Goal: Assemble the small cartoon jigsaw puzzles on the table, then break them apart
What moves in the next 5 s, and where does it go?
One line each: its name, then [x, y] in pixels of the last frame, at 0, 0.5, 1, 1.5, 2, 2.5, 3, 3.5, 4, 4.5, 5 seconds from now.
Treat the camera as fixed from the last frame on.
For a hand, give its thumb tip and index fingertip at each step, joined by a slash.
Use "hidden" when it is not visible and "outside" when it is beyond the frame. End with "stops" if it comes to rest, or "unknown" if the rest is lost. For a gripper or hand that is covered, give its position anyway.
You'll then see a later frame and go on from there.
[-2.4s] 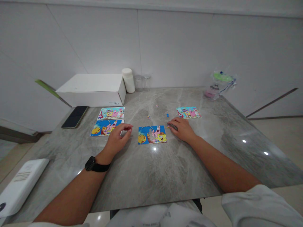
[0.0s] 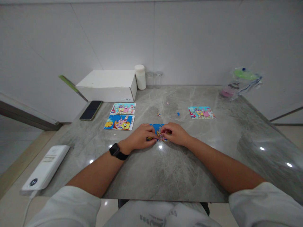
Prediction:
small pink and white patterned puzzle piece: [159, 114] [159, 114] [159, 114] [159, 114] [159, 114] [159, 114] [159, 114] [160, 115] [166, 117] [164, 119] [161, 126]
left hand: [157, 140]/[160, 140] [158, 142]/[159, 142] [158, 142]/[159, 142] [158, 142]/[159, 142] [158, 142]/[161, 142] [155, 136]/[158, 135] [149, 127]/[149, 125] [149, 127]/[149, 125] [152, 127]/[154, 126] [150, 128]/[152, 127] [155, 136]/[158, 135]
right hand: [163, 134]/[162, 135] [163, 135]/[161, 135] [161, 135]/[161, 135] [161, 135]/[161, 135] [165, 128]/[163, 129] [170, 122]/[168, 122] [167, 116]/[165, 113] [160, 116]/[160, 116] [165, 119]/[166, 117] [163, 120]/[164, 118] [162, 127]/[161, 126]

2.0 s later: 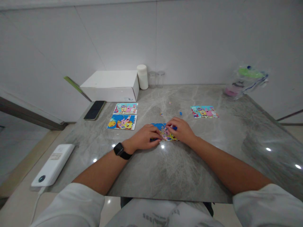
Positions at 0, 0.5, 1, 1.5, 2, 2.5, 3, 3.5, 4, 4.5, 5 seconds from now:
small pink and white patterned puzzle piece: [161, 114] [161, 114] [161, 114] [162, 115] [168, 116] [166, 118] [163, 125] stops
left hand: [160, 142]/[164, 141] [158, 135]/[160, 134] [151, 127]/[152, 125] [151, 127]/[151, 125] [154, 127]/[156, 125] [153, 128]/[155, 126] [158, 136]/[160, 134] [159, 141]/[164, 139] stops
right hand: [167, 127]/[166, 129] [173, 122]/[170, 121] [169, 116]/[167, 113] [162, 116]/[163, 115] [167, 118]/[168, 116] [165, 120]/[166, 117] [164, 126]/[163, 126] [165, 130]/[163, 130] [166, 127]/[162, 129] [162, 129]/[158, 130] [163, 129]/[159, 128]

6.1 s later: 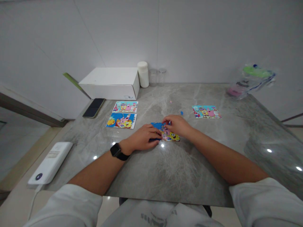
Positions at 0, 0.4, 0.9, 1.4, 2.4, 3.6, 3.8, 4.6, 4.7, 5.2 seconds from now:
small pink and white patterned puzzle piece: [164, 124] [163, 127] [165, 123] [171, 124] hidden hidden hidden hidden hidden hidden
small blue puzzle piece: [182, 113] [182, 113] [182, 113] [182, 113] [182, 113] [180, 116] [177, 116] [163, 125] stops
left hand: [159, 143]/[165, 140] [159, 142]/[165, 140] [158, 139]/[163, 138] [158, 140]/[162, 131] [159, 137]/[163, 131] [154, 129]/[158, 120] [154, 130]/[158, 121] [158, 136]/[162, 135] [158, 137]/[163, 135] [159, 139]/[164, 137]
right hand: [165, 127]/[162, 125] [163, 130]/[161, 128] [165, 125]/[164, 124] [171, 127]/[170, 124] [174, 134]/[172, 129] [182, 116]/[179, 115] [178, 116]/[177, 115] [165, 126]/[163, 126] stops

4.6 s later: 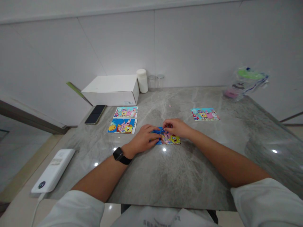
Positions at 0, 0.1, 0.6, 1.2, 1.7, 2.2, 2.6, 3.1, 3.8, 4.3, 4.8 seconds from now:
small pink puzzle piece: [170, 105] [170, 105] [170, 105] [170, 105] [170, 105] [170, 105] [170, 106] [177, 113] [180, 118] [185, 123] [173, 126]
left hand: [158, 140]/[163, 139] [159, 141]/[163, 139] [160, 143]/[165, 140] [161, 144]/[165, 141] [159, 135]/[160, 133] [153, 129]/[156, 128] [151, 127]/[154, 128] [151, 128]/[154, 128] [151, 128]/[154, 128] [150, 128]/[154, 129] [155, 135]/[159, 134]
right hand: [165, 129]/[163, 130] [165, 130]/[163, 130] [165, 130]/[164, 130] [165, 130]/[163, 131] [165, 128]/[164, 129] [173, 108]/[173, 107] [172, 107]/[171, 107] [179, 114]/[179, 113] [184, 121]/[180, 119] [186, 125]/[184, 123] [172, 129]/[173, 127]

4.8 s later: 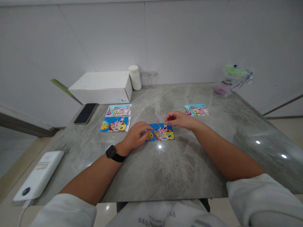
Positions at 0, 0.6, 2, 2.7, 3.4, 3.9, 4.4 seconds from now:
dark blue cartoon jigsaw puzzle: [160, 132] [160, 132] [160, 132] [160, 132] [159, 132] [159, 132] [182, 136]
small pink puzzle piece: [166, 122] [164, 125] [159, 132] hidden hidden hidden hidden
left hand: [149, 131]/[153, 131] [154, 139]/[158, 138] [156, 145]/[161, 143] [156, 145]/[160, 142] [147, 138]/[147, 130] [149, 141]/[149, 131] [171, 144]/[171, 135]
right hand: [166, 125]/[166, 123] [164, 127]/[164, 127] [162, 134]/[161, 133] [170, 118]/[169, 119] [174, 134]/[169, 129] [171, 138]/[168, 131] [194, 142]/[189, 133]

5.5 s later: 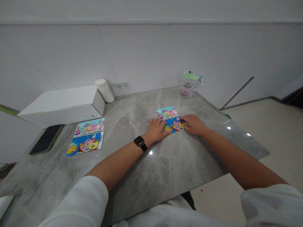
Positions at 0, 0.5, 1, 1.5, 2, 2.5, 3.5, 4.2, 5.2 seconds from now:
dark blue cartoon jigsaw puzzle: [174, 125] [175, 126] [175, 126] [175, 126] [175, 126] [175, 126] [175, 126] [171, 127] [135, 139]
left hand: [170, 133]/[167, 125] [157, 126]/[156, 120] [118, 138]/[119, 131] [123, 147]/[127, 142] [124, 149]/[129, 145] [124, 149]/[129, 146] [124, 149]/[128, 143] [124, 149]/[128, 142] [132, 138]/[128, 130]
right hand: [185, 126]/[179, 120] [178, 116]/[172, 112] [134, 137]/[132, 131] [137, 139]/[134, 138] [138, 140]/[134, 140] [137, 140]/[134, 140] [149, 117]/[145, 116] [177, 123]/[181, 124] [145, 134]/[143, 129]

